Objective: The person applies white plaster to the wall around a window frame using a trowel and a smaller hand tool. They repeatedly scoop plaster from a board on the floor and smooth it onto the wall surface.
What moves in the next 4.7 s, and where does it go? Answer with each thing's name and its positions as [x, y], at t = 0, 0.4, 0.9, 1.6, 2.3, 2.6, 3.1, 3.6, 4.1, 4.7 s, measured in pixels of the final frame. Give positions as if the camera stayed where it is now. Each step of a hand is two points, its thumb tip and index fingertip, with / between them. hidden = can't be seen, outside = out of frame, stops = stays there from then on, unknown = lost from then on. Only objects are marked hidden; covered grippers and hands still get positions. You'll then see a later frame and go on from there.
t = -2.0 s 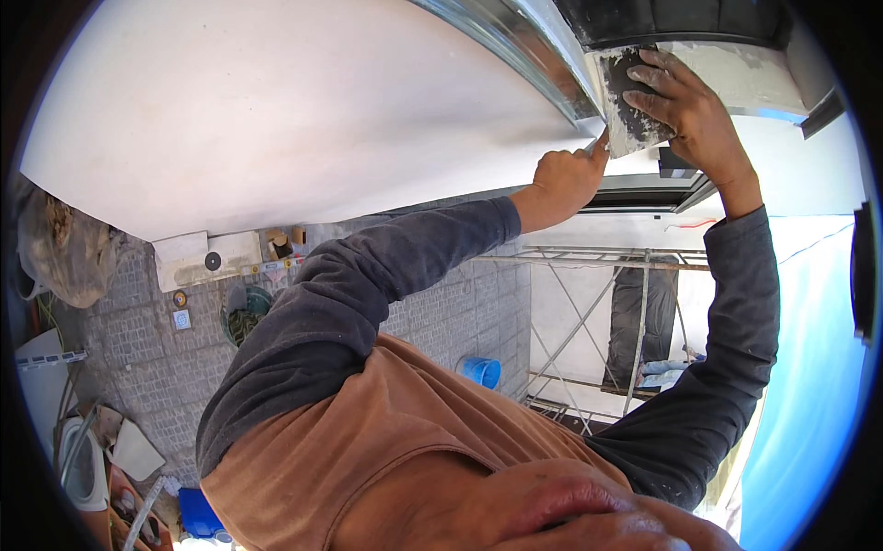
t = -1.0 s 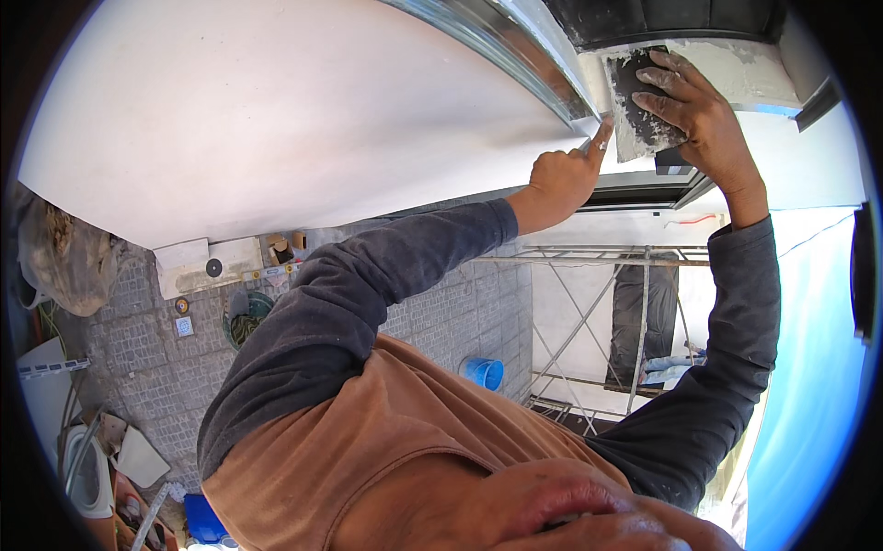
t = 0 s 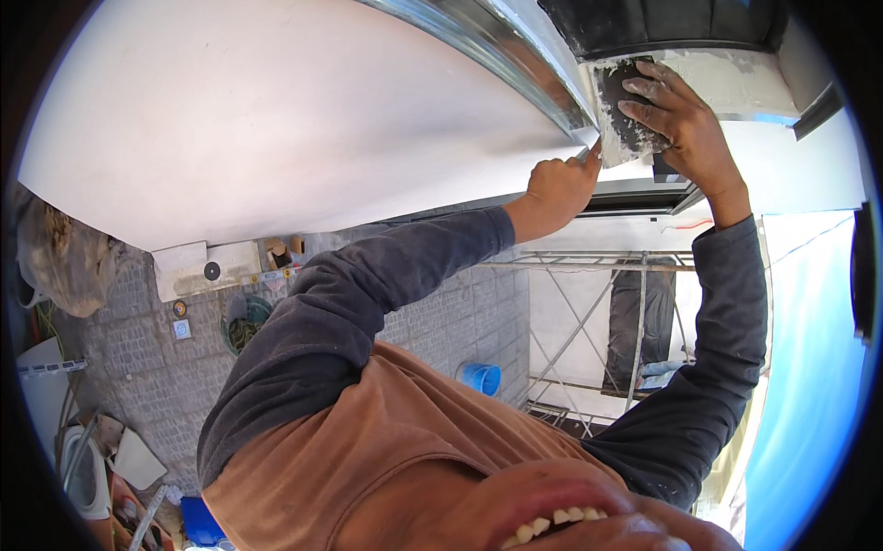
dark metal plaster scraper: [631, 109] [639, 107] [659, 116] [637, 107] [726, 239] [586, 265] [463, 298] [535, 453] hidden hidden
plaster-covered steel scraper plate: [582, 156] [573, 157] [581, 156] [576, 155] [567, 228] [529, 210] [475, 245] [463, 222] hidden hidden
left hand: [577, 179]/[591, 137] [567, 183]/[590, 131] [571, 182]/[595, 129] [569, 183]/[593, 131] [567, 206]/[572, 151] [521, 182]/[529, 176] [483, 214]/[487, 207] [488, 204]/[487, 207] [538, 326]/[533, 327] [541, 326]/[531, 327]
right hand: [663, 124]/[628, 103] [675, 119]/[645, 98] [693, 133]/[659, 106] [669, 119]/[640, 99] [721, 258]/[733, 236] [580, 295]/[589, 269] [463, 315]/[462, 308] [539, 460]/[549, 462] unknown

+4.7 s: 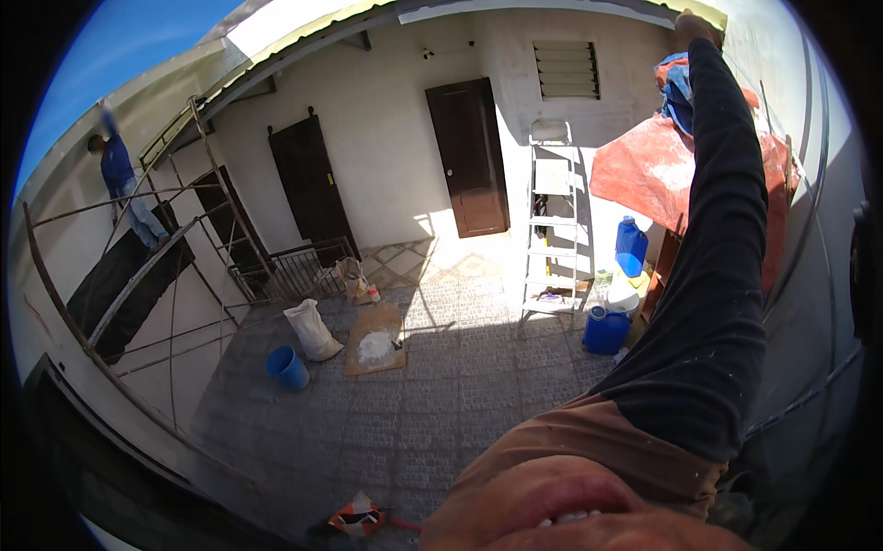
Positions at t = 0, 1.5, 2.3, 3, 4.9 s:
dark metal plaster scraper: hidden hidden [541, 60] hidden [510, 49]
left hand: [285, 500]/[287, 494] outside outside outside outside

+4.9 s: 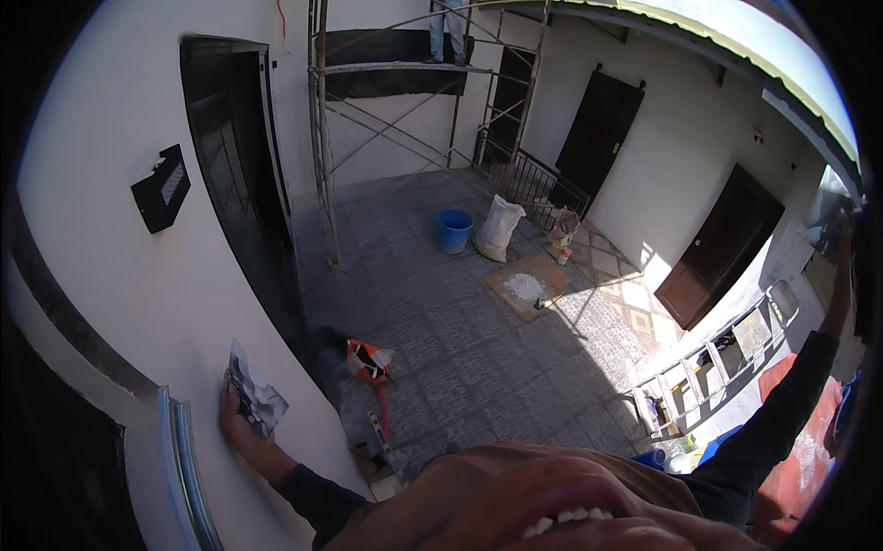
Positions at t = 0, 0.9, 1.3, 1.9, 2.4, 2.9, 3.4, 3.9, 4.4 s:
dark metal plaster scraper: [826, 214] [421, 352] [399, 412] [364, 366] [303, 375] [294, 437] [105, 338] [57, 339] [71, 335]
plaster-covered steel scraper plate: [254, 391] [339, 437] [366, 446] [293, 523] [281, 520] [288, 502] [272, 390] [204, 318] [306, 406]
left hand: [228, 386]/[230, 368] [318, 452]/[316, 432] [343, 457]/[342, 443] outside/[263, 541] [258, 545]/[239, 531] [252, 510]/[224, 492] [258, 396]/[204, 386] [220, 326]/[154, 339] [316, 418]/[264, 396]

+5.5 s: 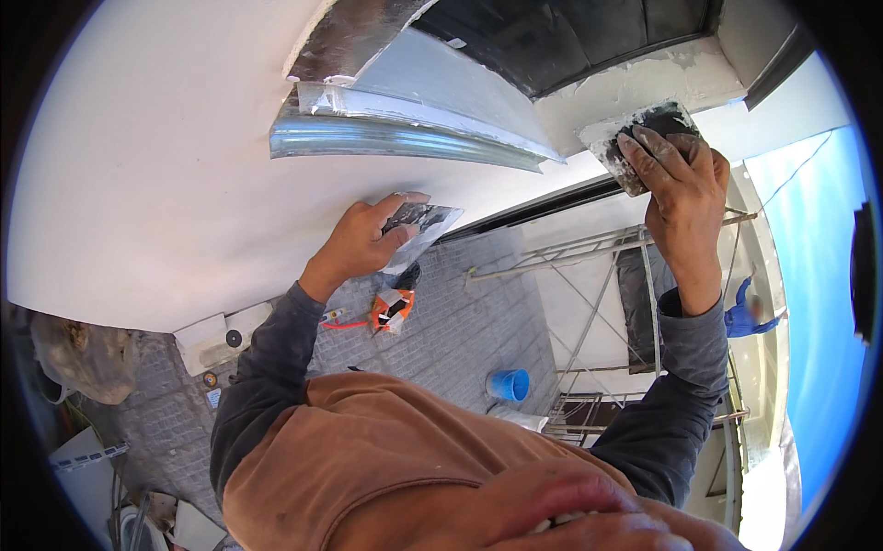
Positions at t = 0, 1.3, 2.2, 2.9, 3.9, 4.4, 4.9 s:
dark metal plaster scraper: [640, 146] [616, 101] [625, 115] [598, 105] [602, 112] [635, 151] [557, 297]
plaster-covered steel scraper plate: [415, 233] [369, 268] [378, 266] [377, 267] [380, 275] [374, 268] [469, 268]
left hand: [412, 230]/[423, 197] [376, 257]/[397, 228] [383, 259]/[405, 228] [385, 260]/[403, 227] [388, 268]/[407, 234] [379, 257]/[398, 228] [461, 239]/[477, 238]
right hand: [658, 176]/[634, 141] [618, 120]/[594, 98] [629, 138]/[602, 110] [596, 128]/[576, 104] [595, 131]/[578, 109] [643, 182]/[624, 147] [568, 325]/[554, 304]

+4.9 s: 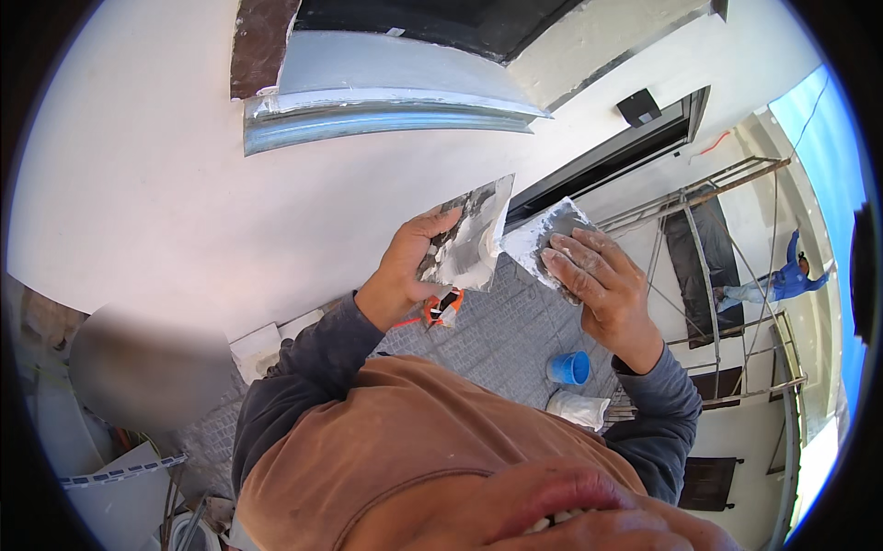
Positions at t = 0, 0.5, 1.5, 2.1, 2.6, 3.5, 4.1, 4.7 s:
dark metal plaster scraper: [553, 248] [563, 216] [625, 10] [618, 24] [605, 23] [534, 243] [613, 246] [554, 241]
plaster-covered steel scraper plate: [469, 234] [488, 225] [399, 229] [399, 229] [403, 230] [491, 212] [476, 199] [500, 214]
left hand: [454, 206]/[474, 205] [476, 188]/[485, 167] [403, 222]/[418, 186] [406, 217]/[420, 191] [408, 221]/[423, 195] [481, 201]/[505, 200] [464, 173]/[473, 151] [485, 196]/[505, 198]
right hand: [574, 278]/[547, 253] [612, 242]/[562, 230] [640, 29]/[601, 10] [630, 47]/[597, 27] [612, 49]/[583, 26] [555, 293]/[540, 264] [649, 266]/[620, 247] [576, 283]/[557, 251]

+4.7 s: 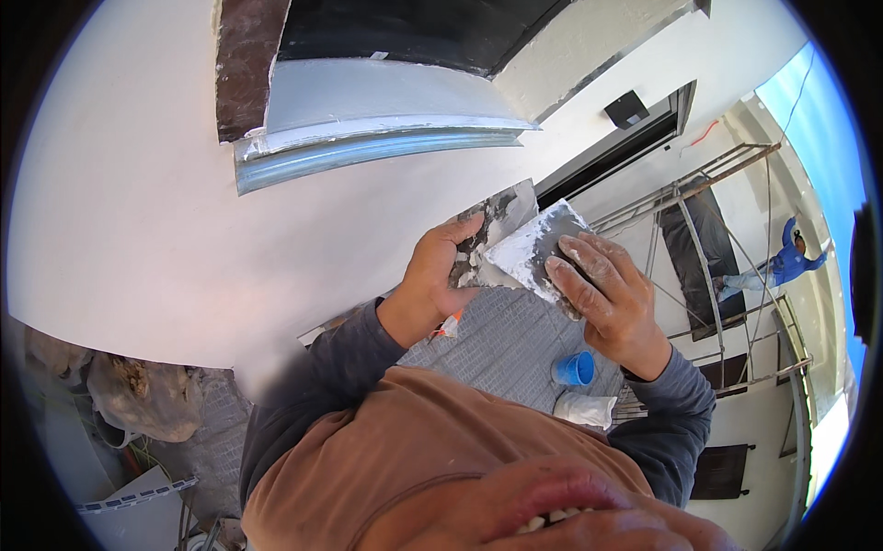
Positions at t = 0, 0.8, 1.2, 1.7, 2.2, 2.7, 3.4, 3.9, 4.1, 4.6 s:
dark metal plaster scraper: [548, 256] [634, 274] [585, 297] [573, 101] [551, 90] [560, 89] [552, 90] [578, 69] [608, 46] [560, 86]
plaster-covered steel scraper plate: [494, 230] [509, 216] [519, 243] [418, 307] [365, 347] [531, 223] [531, 249] [530, 265] [523, 270] [509, 292]
left hand: [478, 214]/[498, 213] [495, 185]/[501, 158] [505, 217]/[507, 188] [408, 292]/[406, 273] [352, 340]/[347, 327] [517, 241]/[516, 194] [537, 254]/[539, 206] [520, 277]/[521, 228] [516, 276]/[513, 230] [509, 286]/[504, 245]
right hand: [572, 296]/[551, 267] [637, 302]/[643, 286] [593, 333]/[587, 319] [598, 100]/[565, 89] [574, 84]/[543, 85] [590, 82]/[549, 82] [579, 87]/[544, 84] [606, 67]/[570, 59] [638, 46]/[601, 33] [595, 75]/[551, 75]

